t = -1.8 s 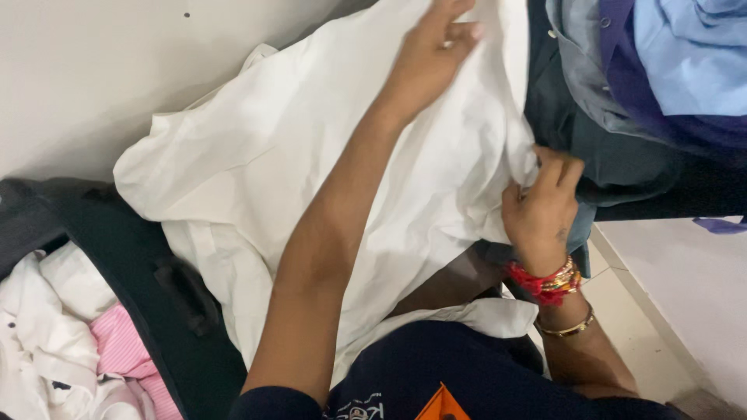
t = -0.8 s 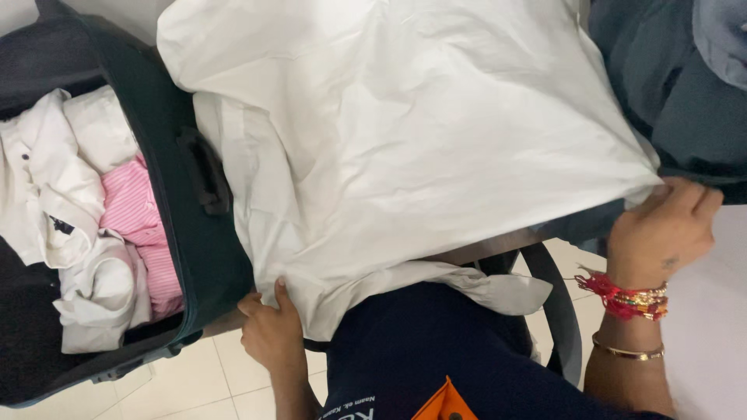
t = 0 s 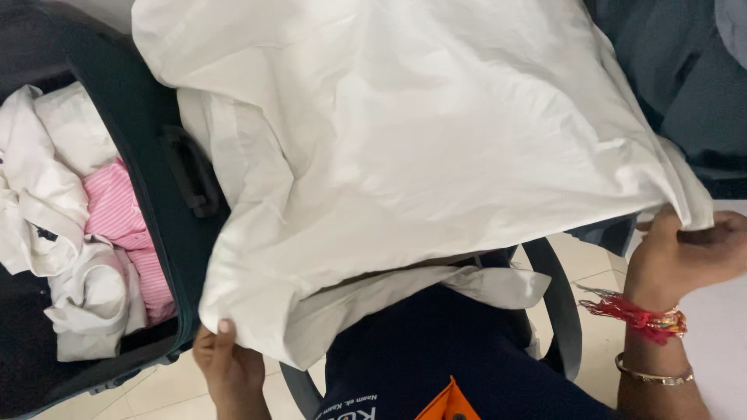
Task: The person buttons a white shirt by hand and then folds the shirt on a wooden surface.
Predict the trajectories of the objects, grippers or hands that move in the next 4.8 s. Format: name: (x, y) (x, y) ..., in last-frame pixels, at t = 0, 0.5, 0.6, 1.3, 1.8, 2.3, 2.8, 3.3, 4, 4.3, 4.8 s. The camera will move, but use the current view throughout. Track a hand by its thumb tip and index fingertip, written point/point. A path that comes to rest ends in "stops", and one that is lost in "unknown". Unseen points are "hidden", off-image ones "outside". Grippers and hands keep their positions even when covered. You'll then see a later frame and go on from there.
white button-up shirt: (414, 146) (385, 85) (383, 85) (383, 89) (398, 81) (402, 84) (418, 103) (405, 107) (420, 130) (438, 154) (458, 161)
left hand: (236, 319)/(241, 298) (173, 122)/(207, 107) (200, 128)/(227, 122) (217, 140)/(230, 141) (228, 157)/(234, 153) (305, 184)/(288, 169) (340, 200)/(309, 165) (196, 4)/outside (215, 176)/(191, 167) (274, 245)/(256, 224) (294, 244)/(277, 222)
right hand: (669, 208)/(690, 211) (610, 37)/(668, 7) (539, 80)/(582, 53) (522, 192)/(534, 162) (634, 81)/(633, 73) (538, 144)/(556, 105) (486, 158)/(488, 114) outside (654, 99)/(645, 99) (633, 169)/(614, 156) (323, 74)/(346, 85)

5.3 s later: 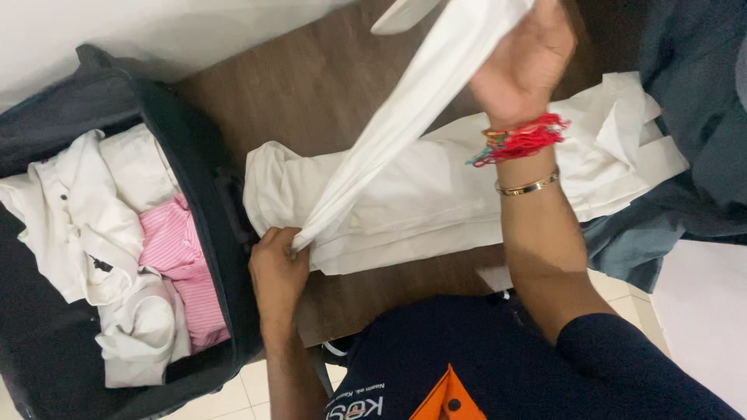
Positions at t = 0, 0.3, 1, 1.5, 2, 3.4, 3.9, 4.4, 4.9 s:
white button-up shirt: (455, 187) (454, 183) (462, 184) (460, 188) (462, 173) (440, 147) (413, 150) (406, 155) (403, 162)
left hand: (311, 241)/(303, 230) (311, 231)/(307, 219) (299, 208)/(295, 209) (312, 155)/(298, 142) (441, 201)/(439, 163) (407, 147)/(411, 126) (426, 141)/(401, 130) (440, 158)/(421, 107) (452, 157)/(441, 155)
right hand: (551, 3)/outside (729, 50)/(702, 30) (732, 261)/(727, 261) (571, 114)/(601, 113) (558, 115)/(571, 107) (590, 70)/(610, 51) (472, 180)/(481, 151) (566, 119)/(601, 93) (508, 57)/(519, 19)

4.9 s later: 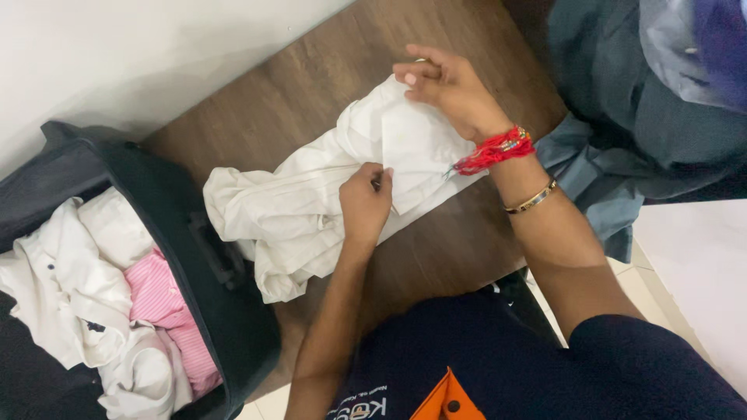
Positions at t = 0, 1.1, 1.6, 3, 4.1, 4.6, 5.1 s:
white button-up shirt: (348, 187) (384, 159) (348, 176) (357, 185) (301, 167) (306, 176) (309, 196)
left hand: (393, 173)/(385, 173) (366, 185)/(377, 171) (265, 243)/(255, 236) (361, 219)/(332, 191) (299, 209)/(293, 196) (291, 219)/(300, 206) (287, 229)/(256, 212)
right hand: (417, 76)/(421, 42) (464, 98)/(483, 70) (308, 268)/(295, 239) (424, 149)/(445, 126) (385, 89)/(382, 91) (361, 143)/(376, 117) (352, 180)/(375, 171)

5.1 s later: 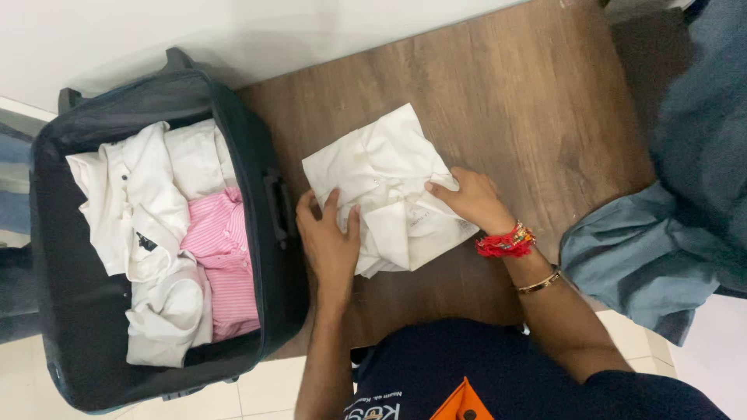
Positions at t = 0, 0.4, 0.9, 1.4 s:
white button-up shirt: (385, 189) (384, 194) (387, 210) (164, 208)
left hand: (358, 213)/(336, 189) (348, 225)/(335, 212) (355, 232)/(358, 225) (121, 280)/(102, 229)
right hand: (428, 186)/(448, 185) (427, 180)/(448, 166) (418, 184)/(416, 191) (238, 174)/(223, 151)

